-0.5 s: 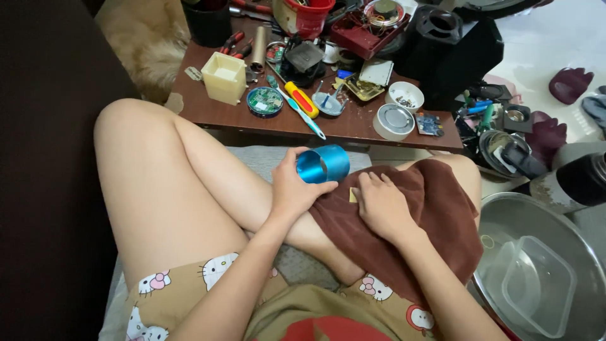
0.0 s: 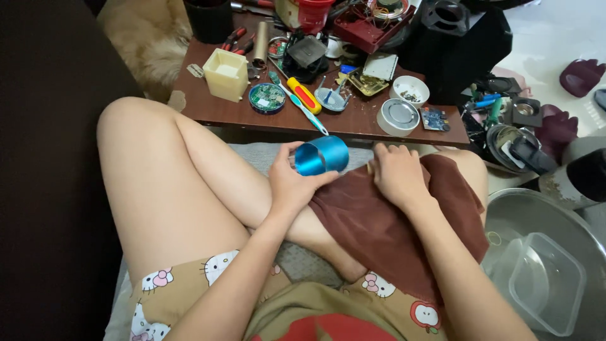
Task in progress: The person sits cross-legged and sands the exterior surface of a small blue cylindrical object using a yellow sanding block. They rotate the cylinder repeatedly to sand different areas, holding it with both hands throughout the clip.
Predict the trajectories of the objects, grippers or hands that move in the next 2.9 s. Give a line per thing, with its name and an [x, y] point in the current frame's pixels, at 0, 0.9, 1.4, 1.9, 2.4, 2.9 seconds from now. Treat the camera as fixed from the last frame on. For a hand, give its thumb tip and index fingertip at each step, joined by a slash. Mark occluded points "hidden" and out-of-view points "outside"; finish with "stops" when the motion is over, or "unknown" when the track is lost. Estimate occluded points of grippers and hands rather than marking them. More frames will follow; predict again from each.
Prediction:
blue metal cylinder: [321, 156] [338, 181] [353, 174] [368, 161] [347, 160] [316, 157]
small yellow sanding piece: [370, 169] [350, 148] [367, 134] [384, 138] [364, 138] [338, 139]
left hand: [334, 173]/[303, 146] [339, 209]/[347, 163] [367, 159]/[365, 158] [351, 136]/[354, 144] [342, 155]/[358, 145] [327, 171]/[327, 157]
right hand: [371, 162]/[380, 155] [354, 140]/[357, 147] [376, 129]/[372, 131] [395, 138]/[389, 142] [374, 148]/[366, 146] [345, 135]/[354, 136]

